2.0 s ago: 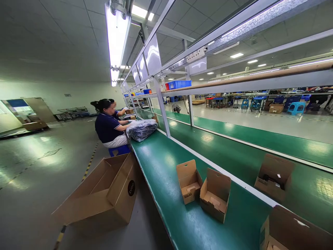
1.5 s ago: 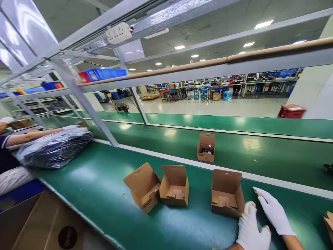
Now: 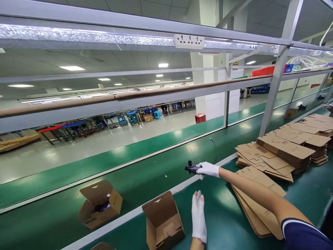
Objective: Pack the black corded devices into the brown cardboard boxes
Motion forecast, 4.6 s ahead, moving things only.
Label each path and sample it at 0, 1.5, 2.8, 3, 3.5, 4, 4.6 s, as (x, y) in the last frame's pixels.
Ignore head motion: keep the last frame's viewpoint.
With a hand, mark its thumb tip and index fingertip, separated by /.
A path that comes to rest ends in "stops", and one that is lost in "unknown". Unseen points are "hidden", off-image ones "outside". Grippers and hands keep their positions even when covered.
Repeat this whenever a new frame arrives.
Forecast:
black corded device: (193, 168) (174, 247) outside outside hidden hidden outside
left hand: (200, 196)/(197, 190) (202, 211)/(202, 200) (198, 218)/(197, 193) (175, 207)/(177, 192) (169, 203)/(172, 193) (181, 208)/(180, 191) (151, 235)/(141, 222)
right hand: (197, 173)/(197, 173) (208, 186)/(200, 182) (190, 183)/(187, 183) (196, 186)/(190, 184) (200, 224)/(200, 229) (185, 203)/(182, 191) (162, 214)/(156, 209)

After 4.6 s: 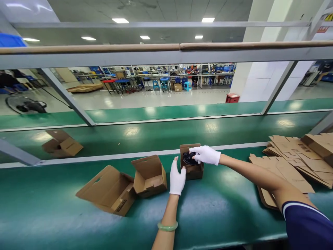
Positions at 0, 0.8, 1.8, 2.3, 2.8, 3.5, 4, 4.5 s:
black corded device: (190, 158) (181, 161) (192, 141) (200, 133) stops
brown cardboard box: (191, 164) (192, 162) (197, 139) (195, 132) stops
brown folding cardboard box: (281, 177) (281, 177) (281, 177) (281, 177) (281, 177) (281, 177) (287, 189) (266, 186)
left hand: (183, 167)/(177, 157) (184, 170)/(184, 160) (188, 168)/(187, 164) (189, 169)/(188, 166) (195, 174)/(194, 171) (195, 175)/(194, 172) (198, 177)/(198, 174) (198, 177)/(198, 174)
right hand: (194, 158)/(189, 153) (196, 161)/(195, 160) (200, 152)/(200, 149) (222, 145)/(219, 145) (275, 162)/(284, 162) (275, 162)/(284, 162) (268, 168)/(276, 169) unknown

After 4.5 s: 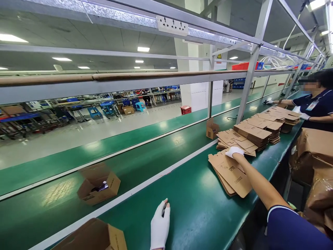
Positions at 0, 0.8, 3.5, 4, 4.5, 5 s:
brown folding cardboard box: (216, 181) (166, 206) hidden hidden (171, 197) (167, 189)
left hand: (168, 205)/(168, 201) (166, 202)/(155, 190) unknown

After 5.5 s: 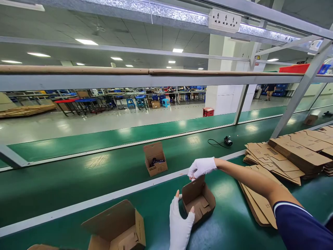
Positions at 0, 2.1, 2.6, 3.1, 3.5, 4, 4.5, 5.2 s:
black corded device: (227, 141) (255, 143) (247, 162) (234, 196) (251, 204) (262, 226) (250, 230) (181, 186)
right hand: (195, 180)/(191, 182) (238, 148)/(234, 141) unknown

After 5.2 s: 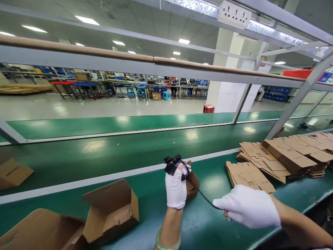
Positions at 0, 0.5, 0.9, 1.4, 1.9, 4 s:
brown folding cardboard box: (191, 185) (191, 185) (191, 185) (191, 185) (187, 192) (195, 184)
black corded device: (176, 167) (207, 181) (178, 169) (192, 171) (182, 179) (192, 191)
left hand: (181, 164)/(180, 161) (216, 199)/(208, 166) (176, 167)/(181, 160) (204, 176)/(191, 163) (186, 194)/(168, 168) (191, 202)/(180, 176)
right hand: (227, 212)/(221, 213) (203, 160)/(201, 161) (206, 180)/(200, 181) (199, 175)/(194, 160) (186, 177)/(179, 170) (196, 190)/(194, 189)

